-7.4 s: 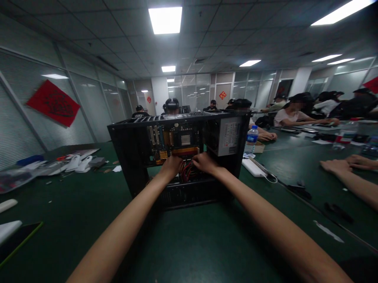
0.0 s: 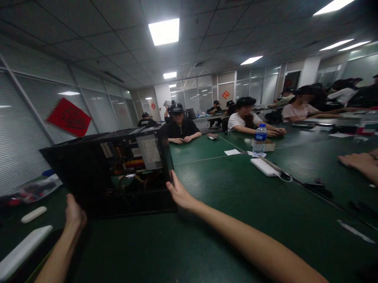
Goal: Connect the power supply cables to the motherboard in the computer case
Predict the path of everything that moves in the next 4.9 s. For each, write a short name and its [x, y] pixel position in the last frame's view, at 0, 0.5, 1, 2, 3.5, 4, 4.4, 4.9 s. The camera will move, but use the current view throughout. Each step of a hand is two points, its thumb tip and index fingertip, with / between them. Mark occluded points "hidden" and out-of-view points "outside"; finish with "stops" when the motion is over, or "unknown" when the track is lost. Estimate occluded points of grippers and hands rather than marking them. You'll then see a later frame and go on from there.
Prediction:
open black computer case: [115, 173] [177, 162] [188, 160] [192, 161] [188, 162] stops
multicolored power cable bundle with connector: [139, 180] [139, 180] [139, 180] [201, 171] [191, 177] [197, 171] [198, 173] [200, 174]
right hand: [165, 182]/[171, 170] [219, 169]/[219, 168] [233, 170]/[232, 170] [202, 180]/[204, 180] [193, 175]/[200, 181] [194, 178]/[201, 182] [197, 184]/[208, 187] [198, 182]/[209, 187]

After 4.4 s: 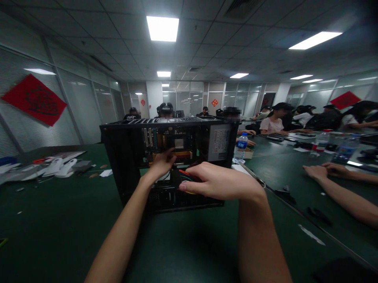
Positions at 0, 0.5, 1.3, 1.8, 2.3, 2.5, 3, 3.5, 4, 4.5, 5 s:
multicolored power cable bundle with connector: [182, 177] [182, 180] [177, 178] [188, 177] [188, 176] [184, 177] [175, 174] [178, 171] stops
left hand: [175, 157]/[176, 150] [173, 163]/[174, 156] [177, 149]/[177, 146] [176, 153]/[174, 159] [175, 151]/[172, 155] [175, 152]/[173, 156] [176, 158]/[175, 161] [175, 145]/[174, 144] [176, 147]/[174, 147] [176, 147]/[173, 150] [177, 152]/[174, 154]

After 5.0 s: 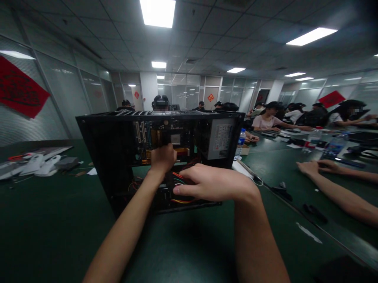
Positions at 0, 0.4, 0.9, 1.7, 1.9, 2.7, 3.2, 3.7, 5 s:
multicolored power cable bundle with connector: [175, 182] [185, 178] [192, 161] [188, 160] [187, 163] [179, 153] [176, 154] [178, 152] [170, 162]
left hand: [172, 150]/[170, 152] [168, 160]/[166, 161] [183, 179]/[182, 183] [185, 167]/[183, 137] [186, 169]/[183, 138] [178, 163]/[175, 141] [174, 162]/[173, 144] [173, 158]/[179, 141] [166, 164]/[167, 143]
right hand: [173, 194]/[184, 197] [182, 188]/[190, 192] [186, 148]/[195, 161] [181, 147]/[185, 160] [179, 150]/[182, 163] [177, 160]/[169, 155] [174, 161]/[166, 156] [176, 158]/[167, 153] [179, 157]/[166, 148]

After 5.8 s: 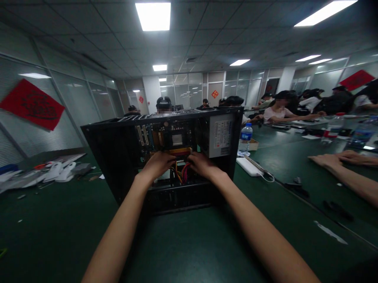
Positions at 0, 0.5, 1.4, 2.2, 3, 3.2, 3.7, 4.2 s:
right hand: [190, 165]/[187, 163] [187, 167]/[186, 165] [186, 167]/[186, 166] [182, 164]/[182, 163] [186, 163]/[187, 164] stops

